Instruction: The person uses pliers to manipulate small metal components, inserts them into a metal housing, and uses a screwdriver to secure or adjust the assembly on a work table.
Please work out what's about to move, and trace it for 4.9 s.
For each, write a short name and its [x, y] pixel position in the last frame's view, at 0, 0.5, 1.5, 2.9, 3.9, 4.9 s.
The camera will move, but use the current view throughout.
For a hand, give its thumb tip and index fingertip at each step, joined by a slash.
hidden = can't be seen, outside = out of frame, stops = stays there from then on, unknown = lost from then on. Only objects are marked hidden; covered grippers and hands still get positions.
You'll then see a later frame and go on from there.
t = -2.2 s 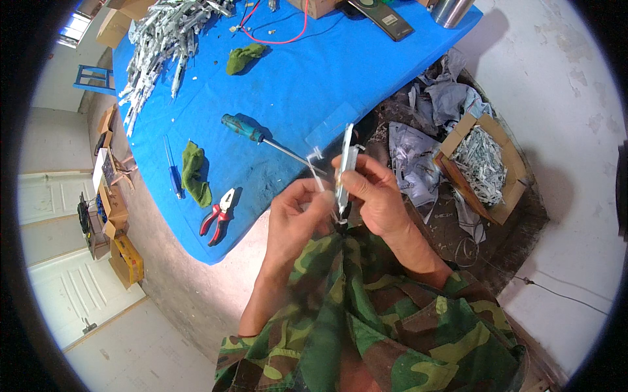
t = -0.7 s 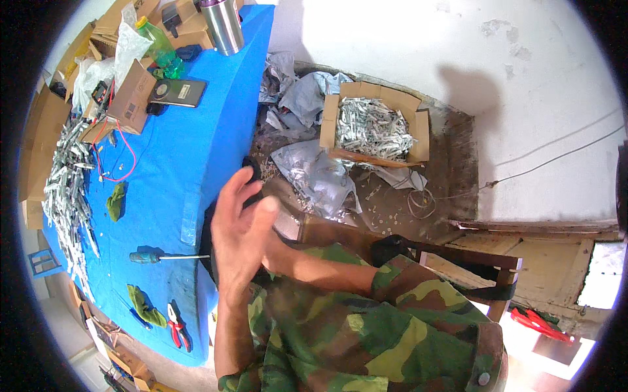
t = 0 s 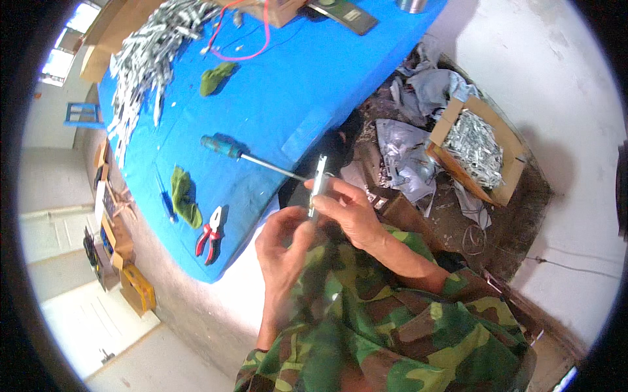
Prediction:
silver metal hinge assembly: [318, 185] [314, 202] [297, 215] [260, 203] [254, 211] [254, 213]
green cloth rag: [185, 197] [185, 197] [185, 197] [189, 197] [226, 210] [232, 214]
red-handled pliers: [211, 233] [211, 233] [214, 229] [180, 244] stops
left hand: [305, 224]/[299, 211] [308, 234]/[302, 223] [217, 237]/[199, 228] [187, 202]/[182, 189] [218, 211]/[214, 208] [226, 216]/[223, 212]
right hand: [316, 197]/[307, 185] [319, 210]/[307, 196] [321, 206]/[313, 204] [280, 216]/[280, 207] [274, 218]/[272, 208] [274, 219]/[270, 209]

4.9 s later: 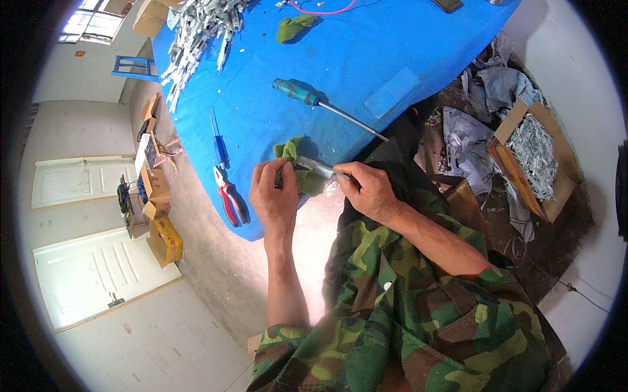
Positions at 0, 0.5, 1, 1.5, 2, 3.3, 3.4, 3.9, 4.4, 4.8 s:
silver metal hinge assembly: [320, 169] [327, 172] [320, 171] [326, 172] [320, 172] [330, 183] [333, 185] [318, 179] [291, 163] [321, 176]
green cloth rag: [296, 165] [316, 158] [300, 164] [315, 158] [303, 162] [319, 163] [318, 164] [298, 169] [314, 167] [308, 165]
left hand: [288, 166]/[285, 161] [314, 170]/[312, 165] [296, 168]/[292, 164] [312, 167]/[310, 164] [299, 167]/[297, 163] [318, 176]/[316, 171] [326, 182]/[324, 176] [287, 175]/[283, 172] [321, 184]/[320, 179] [304, 172]/[301, 168]
right hand: [341, 178]/[339, 168] [342, 178]/[341, 169] [342, 177]/[340, 169] [343, 179]/[340, 169] [342, 179]/[341, 170] [337, 178]/[341, 192] [337, 180]/[342, 192] [337, 185]/[340, 195] [333, 186]/[339, 188] [332, 189]/[339, 188]

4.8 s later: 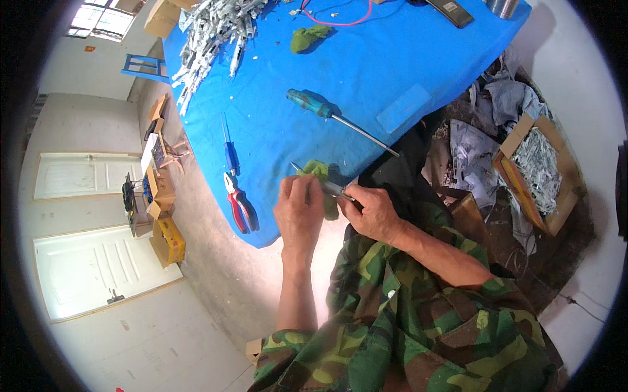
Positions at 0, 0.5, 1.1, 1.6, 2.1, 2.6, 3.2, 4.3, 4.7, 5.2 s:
silver metal hinge assembly: [330, 187] [305, 178] [333, 187] [338, 191] [332, 189] [326, 190] [303, 182] [329, 192] stops
green cloth rag: [318, 176] [332, 179] [324, 176] [331, 175] [321, 181] [309, 175] [328, 181] [313, 177] [310, 176] [319, 178]
left hand: [313, 182]/[311, 179] [340, 198]/[339, 191] [320, 184]/[317, 180] [333, 190]/[331, 186] [318, 194]/[316, 189] [310, 189]/[307, 185] [335, 199]/[334, 194] [315, 189]/[312, 186] [309, 188]/[306, 185] [318, 191]/[316, 189]

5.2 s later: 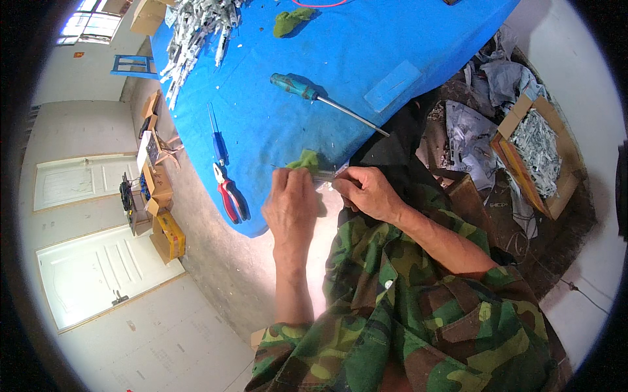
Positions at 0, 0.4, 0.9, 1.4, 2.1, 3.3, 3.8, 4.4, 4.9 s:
left hand: [307, 176]/[305, 174] [296, 175]/[293, 171] [305, 175]/[302, 171] [319, 180]/[315, 175] [298, 177]/[296, 173] [318, 183]/[318, 177] [304, 181]/[302, 175] [323, 187]/[324, 179] [301, 182]/[301, 176]

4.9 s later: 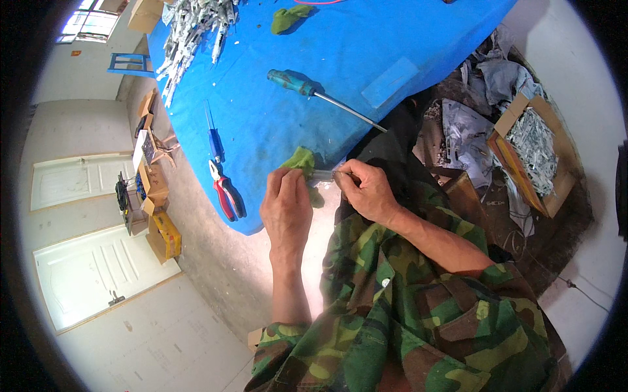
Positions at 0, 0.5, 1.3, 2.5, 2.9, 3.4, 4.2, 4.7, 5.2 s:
silver metal hinge assembly: [320, 174] [327, 176] [327, 176] [317, 176] [325, 177] [317, 171] [321, 169] [331, 167] [341, 165]
left hand: [299, 178]/[298, 173] [313, 180]/[315, 173] [310, 182]/[313, 174] [292, 176]/[293, 170] [311, 179]/[312, 173] [289, 173]/[290, 168] [295, 165]/[294, 160] [305, 163]/[301, 157] [323, 168]/[320, 159]

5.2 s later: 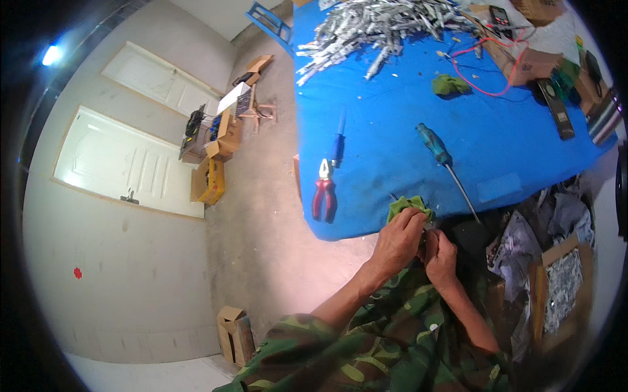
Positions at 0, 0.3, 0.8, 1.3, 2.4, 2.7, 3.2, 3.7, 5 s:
silver metal hinge assembly: [428, 227] [428, 231] [416, 224] [424, 235] [419, 228] [415, 225] [419, 228] [422, 233] [416, 225]
green cloth rag: [409, 207] [413, 214] [410, 210] [414, 218] [415, 214] [409, 211] [416, 214] [416, 217] [409, 210]
left hand: [419, 224]/[421, 216] [421, 239]/[429, 226] [402, 218]/[406, 212] [414, 243]/[423, 229] [410, 226]/[415, 220] [402, 221]/[406, 216] [411, 227]/[414, 221] [418, 234]/[423, 229] [401, 216]/[404, 211]

